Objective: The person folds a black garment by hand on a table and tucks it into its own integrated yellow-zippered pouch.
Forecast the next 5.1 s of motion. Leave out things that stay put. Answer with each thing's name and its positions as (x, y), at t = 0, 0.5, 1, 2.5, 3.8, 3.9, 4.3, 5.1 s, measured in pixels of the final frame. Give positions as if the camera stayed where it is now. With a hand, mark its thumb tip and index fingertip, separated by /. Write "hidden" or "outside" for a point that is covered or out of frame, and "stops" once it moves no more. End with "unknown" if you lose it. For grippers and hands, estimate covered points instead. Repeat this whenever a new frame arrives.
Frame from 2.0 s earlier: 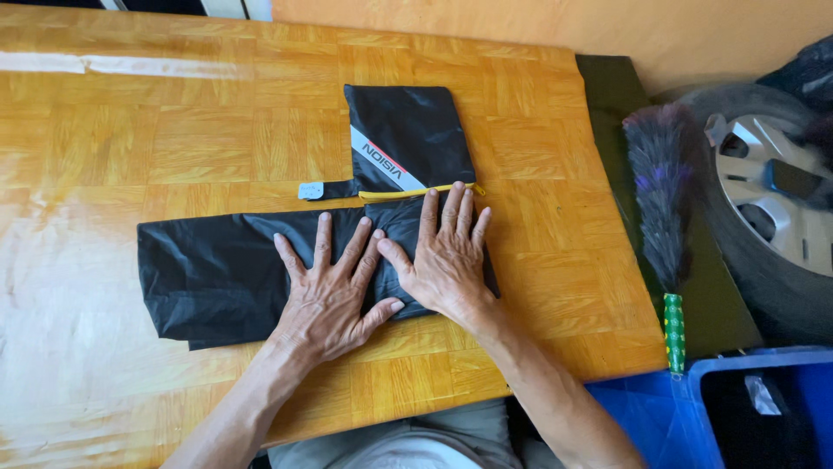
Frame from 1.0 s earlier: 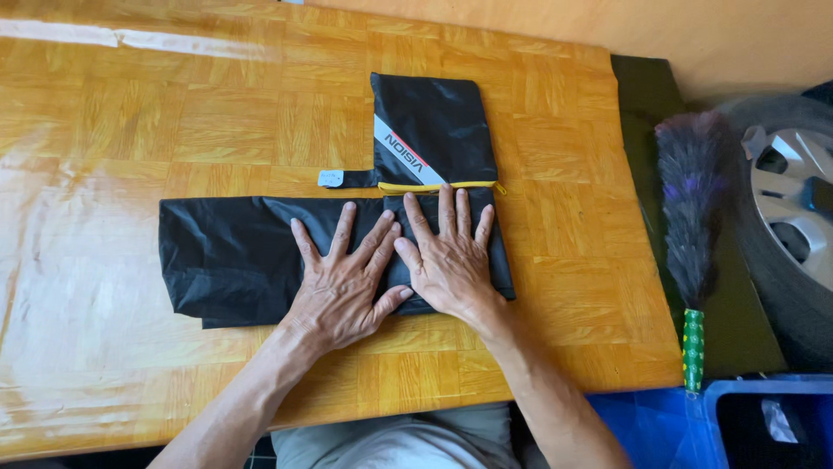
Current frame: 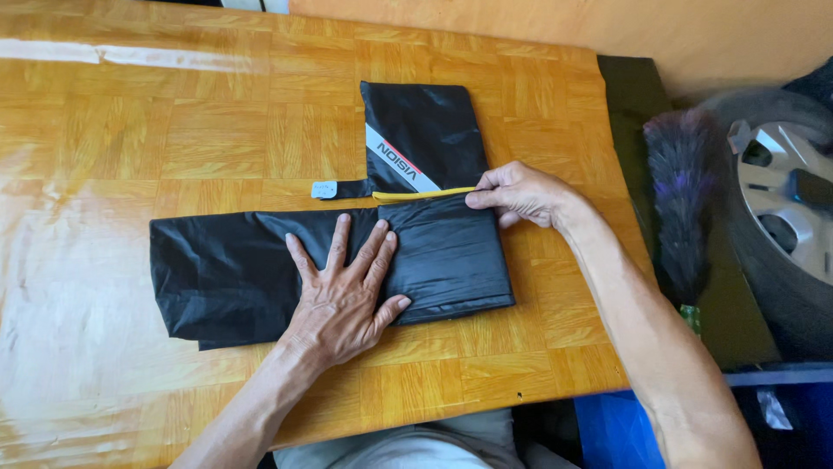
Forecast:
black folded garment: (333, 271) (333, 269) (334, 270) (338, 269) (350, 269) (361, 269) (387, 268) (389, 267)
left hand: (406, 300)/(393, 234) (406, 299)/(394, 235) (406, 298)/(394, 236) (256, 353)/(169, 351) (270, 280)/(253, 281) (277, 273)/(265, 263) (278, 328)/(295, 250) (377, 292)/(326, 191)
right hand: (464, 202)/(471, 203) (472, 194)/(491, 188) (476, 203)/(498, 190) (399, 251)/(401, 210) stops

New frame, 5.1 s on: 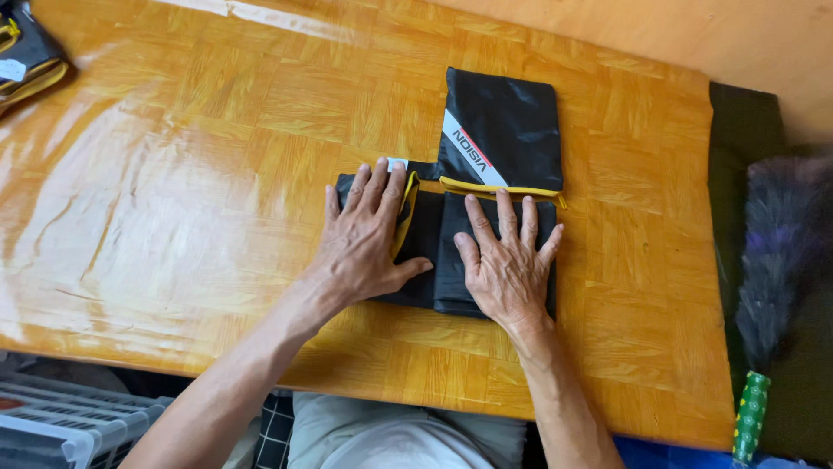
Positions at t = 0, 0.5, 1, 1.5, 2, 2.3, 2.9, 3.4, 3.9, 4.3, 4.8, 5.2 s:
black folded garment: (442, 250) (424, 243) (415, 244) (419, 244) (429, 249) (433, 248) (437, 247) (438, 246) (454, 259) (479, 271) stops
left hand: (426, 271)/(401, 164) (302, 218)/(326, 123) (311, 214)/(322, 182) (310, 253)/(321, 188) (328, 262)/(363, 202) (333, 269)/(393, 188) (362, 224)/(367, 190) (396, 248)/(398, 197) (414, 268)/(437, 222) (456, 309)/(471, 245) (453, 302)/(469, 242) (449, 305)/(481, 256)
right hand: (459, 237)/(469, 198) (459, 235)/(469, 198) (458, 235)/(470, 198) (458, 237)/(470, 199) (457, 236)/(469, 199) (457, 236)/(470, 198) (458, 235)/(470, 197) (448, 241)/(468, 198) (458, 254)/(478, 207) (474, 283)/(510, 222) stops

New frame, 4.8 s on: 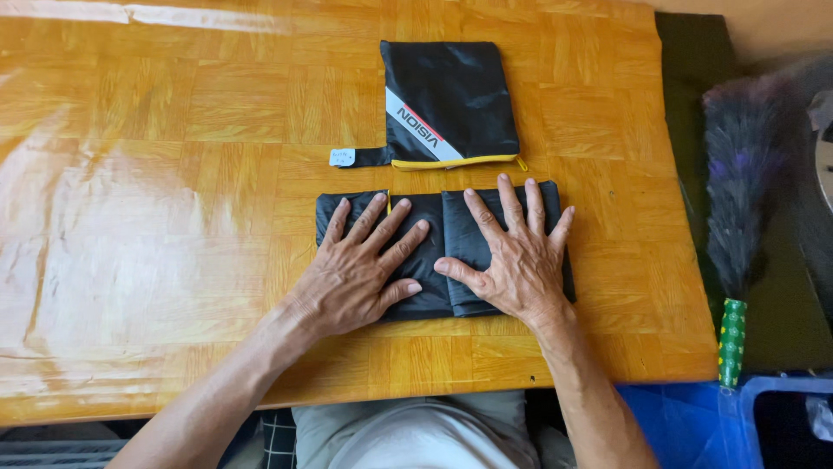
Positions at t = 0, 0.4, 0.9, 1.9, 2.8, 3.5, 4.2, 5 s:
black folded garment: (444, 251) (445, 252) (444, 253) (447, 248) (432, 246) (381, 254) (378, 257) (366, 268)
left hand: (421, 289)/(427, 225) (418, 293)/(442, 237) (414, 302)/(435, 241) (403, 307)/(448, 246) (399, 302)/(438, 239) (362, 261)/(366, 229) (343, 281)/(355, 241) (371, 390)/(301, 226)
right hand: (440, 266)/(468, 196) (441, 265)/(469, 195) (438, 266)/(472, 191) (586, 238)/(588, 207) (531, 180)/(489, 190) (422, 189)/(402, 190) (393, 175)/(379, 179) (335, 198)/(363, 190)

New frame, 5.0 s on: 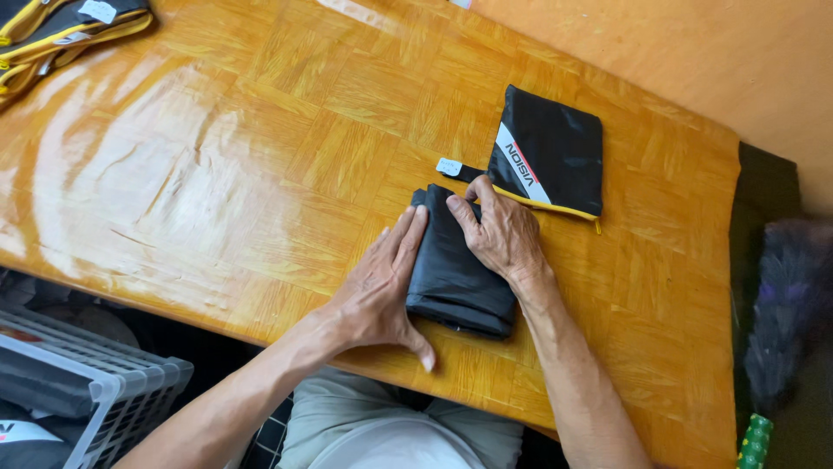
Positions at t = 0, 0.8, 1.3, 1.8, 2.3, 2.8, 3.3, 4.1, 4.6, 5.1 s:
black folded garment: (459, 266) (471, 265) (502, 281) (534, 259) (515, 263) (566, 268) (518, 279) (508, 255) (509, 257) (495, 213)
left hand: (434, 375)/(424, 210) (455, 259)/(445, 224) (500, 305)/(480, 232) (521, 274)/(490, 243) (492, 291)/(464, 252) (487, 268)/(478, 251) (504, 275)/(492, 268) (492, 215)/(501, 170) (493, 215)/(503, 169) (467, 179)/(454, 142)
right hand: (451, 198)/(470, 200) (471, 217)/(482, 194) (476, 283)/(532, 244) (544, 282)/(608, 245) (497, 296)/(560, 229) (427, 244)/(477, 230) (450, 211)/(493, 183) (558, 194)/(552, 210) (573, 195)/(556, 198) (526, 221)/(588, 200)

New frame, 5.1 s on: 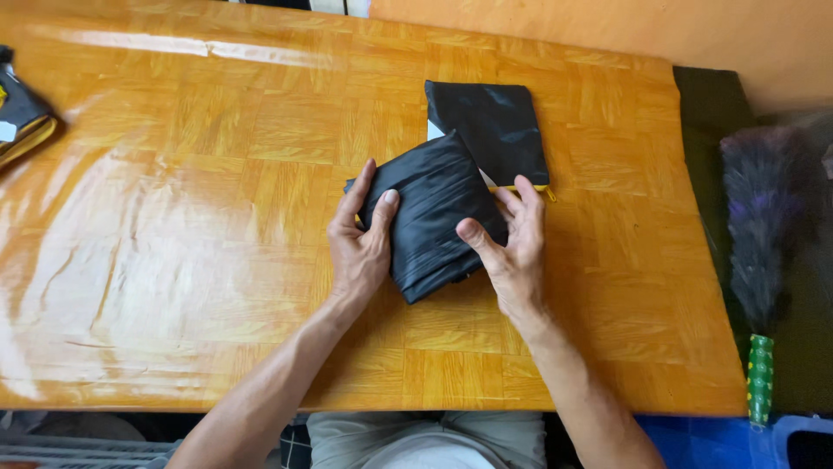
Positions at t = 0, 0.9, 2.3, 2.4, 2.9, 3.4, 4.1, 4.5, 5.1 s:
black folded garment: (429, 218) (438, 195) (465, 224) (483, 242) (526, 262) (511, 264) (519, 285) (502, 269) (507, 266)
left hand: (392, 192)/(370, 159) (368, 186)/(336, 154) (443, 260)/(378, 245) (449, 279)/(390, 254) (512, 325)/(475, 258) (510, 284)/(480, 214) (526, 244)/(481, 204) (510, 217)/(483, 206) (548, 278)/(522, 215)
right hand: (458, 218)/(519, 177) (414, 249)/(435, 217) (452, 326)/(466, 239) (440, 330)/(475, 257) (539, 307)/(578, 263) (552, 285)/(582, 226) (571, 182)/(574, 200) (536, 181)/(544, 204) (531, 182)/(542, 203)

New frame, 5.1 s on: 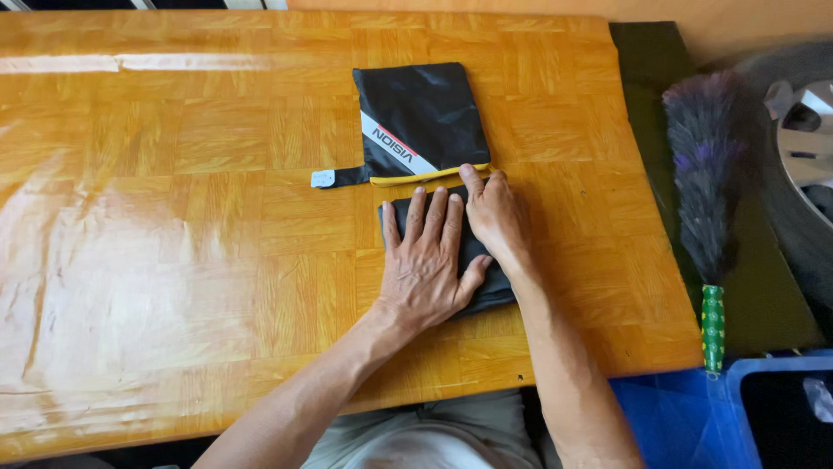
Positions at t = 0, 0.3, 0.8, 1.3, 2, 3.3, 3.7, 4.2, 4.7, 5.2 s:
black folded garment: (453, 251) (459, 249) (456, 250) (449, 248) (455, 244) (479, 216) (480, 234) (462, 230) (447, 198) (439, 186)
black VISION pouch with yellow zipper: (420, 121) (420, 121) (420, 121) (420, 121) (420, 121) (420, 121) (422, 108) (414, 116) (386, 101) (381, 94)
left hand: (488, 260)/(457, 199) (493, 264)/(460, 199) (489, 266)/(473, 201) (404, 179)/(412, 206) (435, 203)/(398, 172) (474, 278)/(451, 198) (433, 178)/(425, 157) (421, 147)/(414, 151) (421, 145)/(409, 142) (413, 131)/(405, 116)
right hand: (467, 163)/(487, 182) (485, 174)/(478, 188) (467, 170)/(483, 194) (497, 161)/(494, 179) (499, 160)/(495, 178) (496, 167)/(500, 169) (494, 186)/(495, 191) (476, 179)/(479, 177) (450, 144)/(460, 127) (435, 132)/(443, 110)

